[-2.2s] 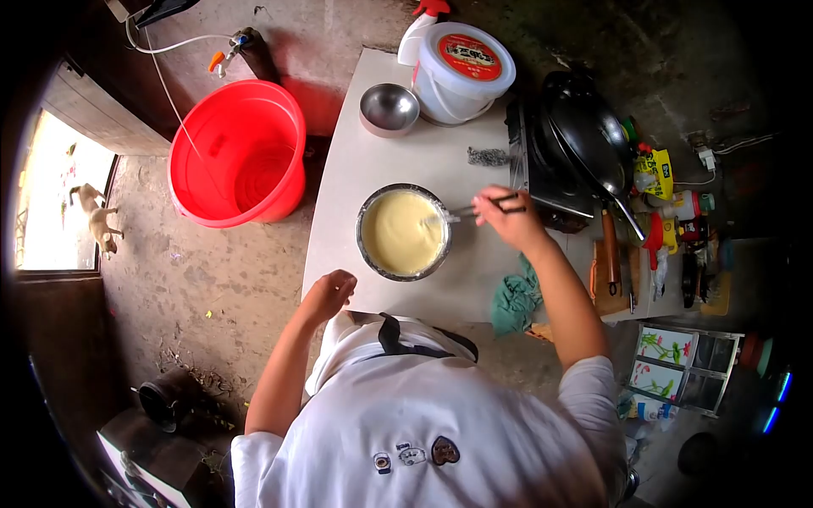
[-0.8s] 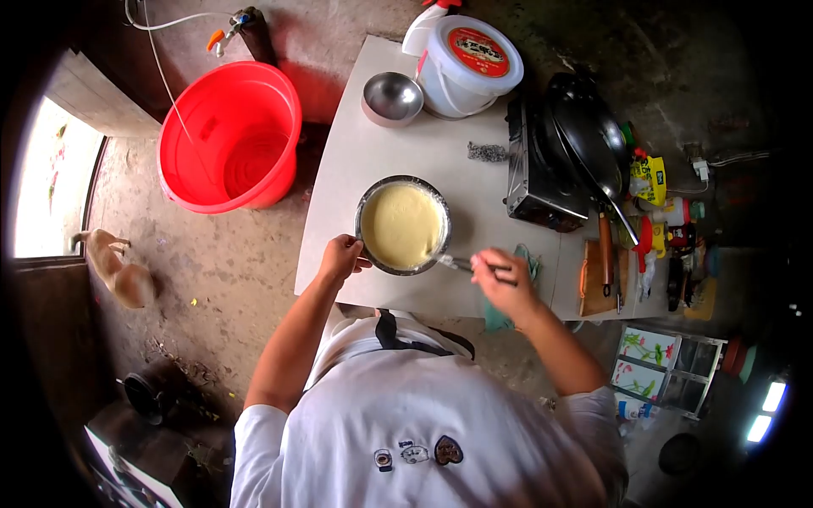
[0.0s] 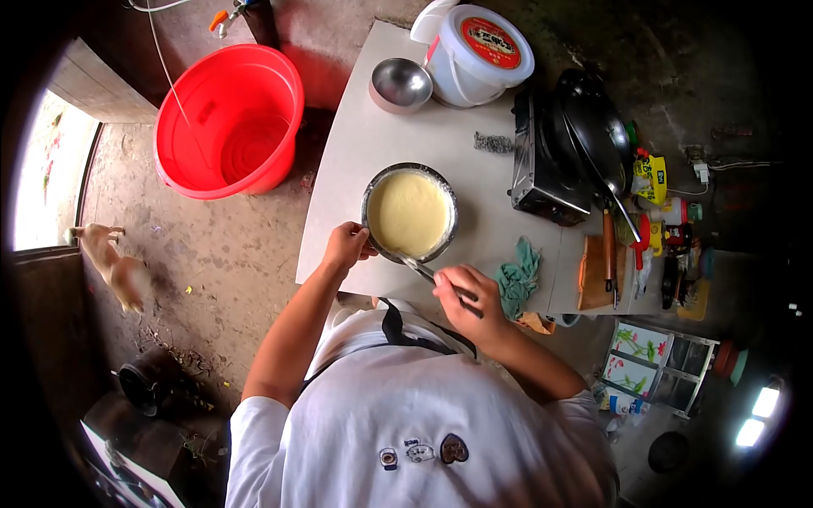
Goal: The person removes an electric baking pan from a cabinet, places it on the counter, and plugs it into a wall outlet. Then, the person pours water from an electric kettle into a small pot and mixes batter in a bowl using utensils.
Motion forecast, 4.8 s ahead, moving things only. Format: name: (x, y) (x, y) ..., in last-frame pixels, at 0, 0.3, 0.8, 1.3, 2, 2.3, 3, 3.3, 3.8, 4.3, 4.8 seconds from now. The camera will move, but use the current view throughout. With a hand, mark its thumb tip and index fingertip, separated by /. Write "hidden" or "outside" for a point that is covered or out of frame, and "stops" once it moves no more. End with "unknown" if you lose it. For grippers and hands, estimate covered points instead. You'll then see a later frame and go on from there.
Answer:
pair of dark chopsticks: (438, 281) (445, 277) (436, 248) (428, 244) (438, 284) (481, 242) (442, 279) (430, 260) (405, 192) (477, 169) (369, 189)
left hand: (366, 228)/(369, 233) (366, 227)/(369, 234) (368, 227)/(370, 234) (368, 229)/(370, 234) (373, 246)/(378, 251) stops
right hand: (445, 278)/(449, 279) (448, 270)/(451, 271) (437, 261)/(436, 252) (434, 255)/(432, 248) (450, 285)/(451, 285) (497, 245)/(495, 246) (447, 271)/(446, 266) (431, 262)/(432, 256) (399, 179)/(404, 182) (478, 144)/(477, 156) (354, 168)/(367, 173)

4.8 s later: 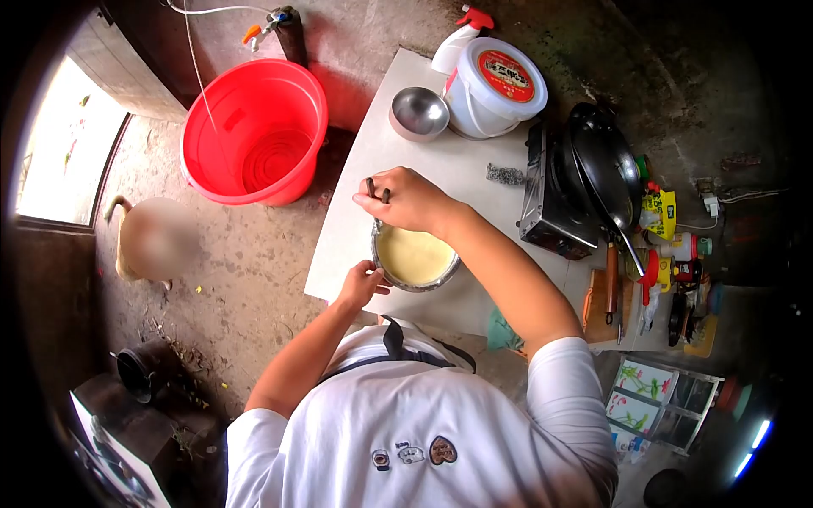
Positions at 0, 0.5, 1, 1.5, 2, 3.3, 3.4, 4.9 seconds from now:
pair of dark chopsticks: (379, 210) (496, 234) (446, 294) (453, 298) (448, 311) (443, 287) (456, 275) (493, 263)
right hand: (366, 189)/(377, 194) (500, 220)/(498, 227) (445, 290)/(445, 284) (446, 289)/(450, 283) (453, 310)/(451, 302) (444, 296)/(448, 293) (448, 288)/(452, 285) (491, 264)/(494, 262)

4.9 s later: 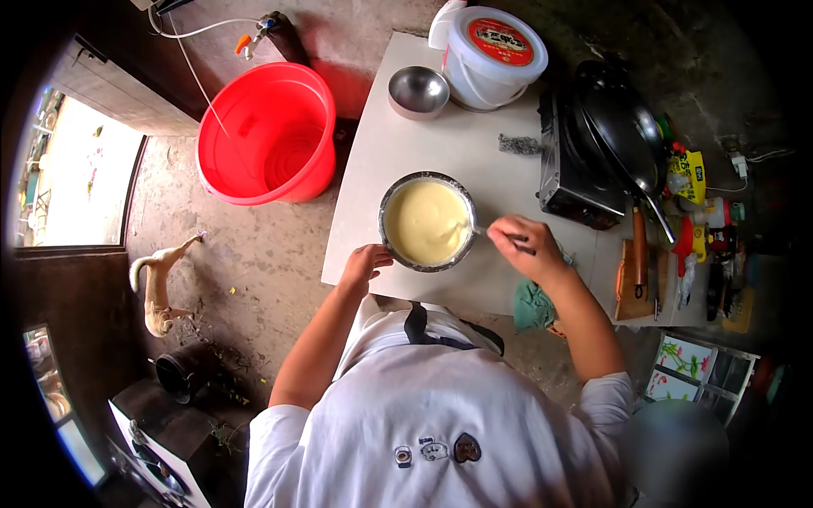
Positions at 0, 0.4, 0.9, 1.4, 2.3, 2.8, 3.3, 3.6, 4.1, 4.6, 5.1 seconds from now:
pair of dark chopsticks: (495, 235) (444, 275) (455, 241) (459, 243) (465, 266) (465, 266) (432, 174) (502, 213) (485, 233) (475, 233) (475, 233)
white lidded plastic tub with red label: (493, 57) (493, 57) (493, 57) (493, 57) (493, 57) (493, 57) (493, 57) (493, 57) (493, 57) (492, 55) (515, 73)
left hand: (382, 247)/(391, 249) (381, 250)/(391, 248) (380, 254)/(391, 246) (383, 250)/(391, 246) (389, 247)/(382, 234) (388, 248)/(382, 234) (388, 250)/(380, 236) (388, 250)/(385, 240) (384, 250)/(388, 250) (382, 255)/(382, 254) (362, 293)/(365, 289)
right hand: (494, 236)/(497, 234) (444, 271)/(444, 267) (452, 262)/(453, 258) (456, 270)/(453, 267) (462, 268)/(461, 263) (461, 267)/(462, 261) (426, 165)/(428, 167) (506, 191)/(503, 200) (506, 230)/(507, 230) (517, 65)/(511, 80) (547, 102)/(535, 112)

